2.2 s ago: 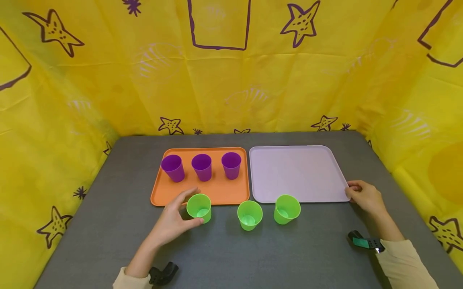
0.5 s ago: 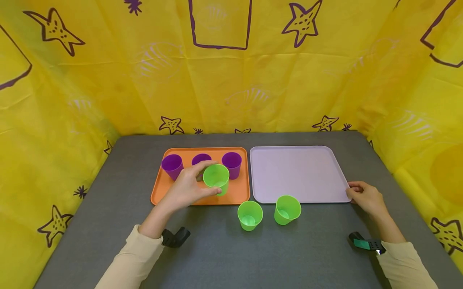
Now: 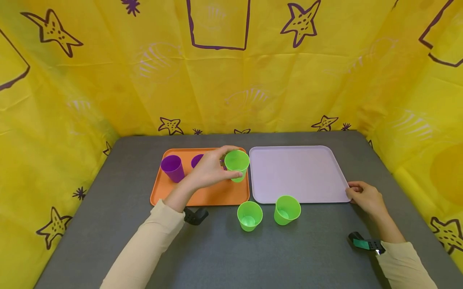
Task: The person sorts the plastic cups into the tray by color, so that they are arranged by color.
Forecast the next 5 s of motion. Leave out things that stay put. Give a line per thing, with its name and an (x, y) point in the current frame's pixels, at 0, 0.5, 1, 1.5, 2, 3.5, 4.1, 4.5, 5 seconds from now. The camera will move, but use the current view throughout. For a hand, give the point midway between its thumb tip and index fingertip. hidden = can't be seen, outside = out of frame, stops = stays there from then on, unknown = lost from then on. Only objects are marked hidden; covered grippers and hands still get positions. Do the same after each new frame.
green plastic cup: (237, 165) (258, 159) (270, 158) (272, 163) stops
left hand: (238, 164) (259, 156) (272, 155) (273, 160) (274, 161) (261, 181) (250, 209) (250, 217) (251, 218)

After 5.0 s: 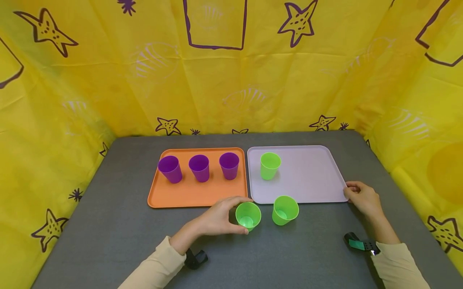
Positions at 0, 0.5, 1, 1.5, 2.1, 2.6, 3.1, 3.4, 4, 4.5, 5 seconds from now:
green plastic cup: (248, 216) (254, 199) (271, 178) (290, 167) (305, 161) (307, 160) (307, 161) (308, 160) (303, 164) stops
left hand: (249, 218) (254, 202) (272, 179) (293, 168) (307, 159) (309, 157) (308, 159) (308, 156) (306, 159) (306, 160) (300, 162)

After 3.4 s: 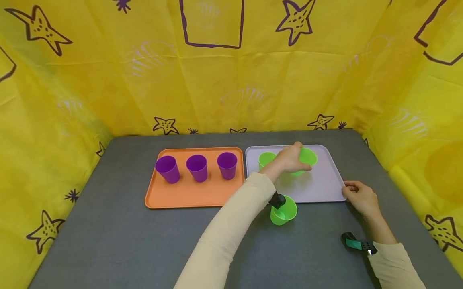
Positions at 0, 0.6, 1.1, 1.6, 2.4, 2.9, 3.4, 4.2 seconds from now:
green plastic cup: (306, 160) (302, 164) (303, 164) (300, 164) stops
left hand: (306, 156) (304, 159) (304, 159) (299, 161) (302, 157) (308, 158) (301, 183) (288, 212)

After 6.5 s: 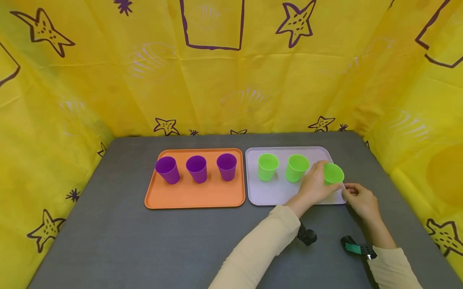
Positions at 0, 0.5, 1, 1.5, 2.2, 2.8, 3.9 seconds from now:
green plastic cup: (332, 175) (335, 168) (334, 166) (330, 166) (328, 165) (328, 166) (325, 168)
left hand: (335, 174) (336, 165) (335, 163) (331, 163) (329, 164) (328, 167) unknown

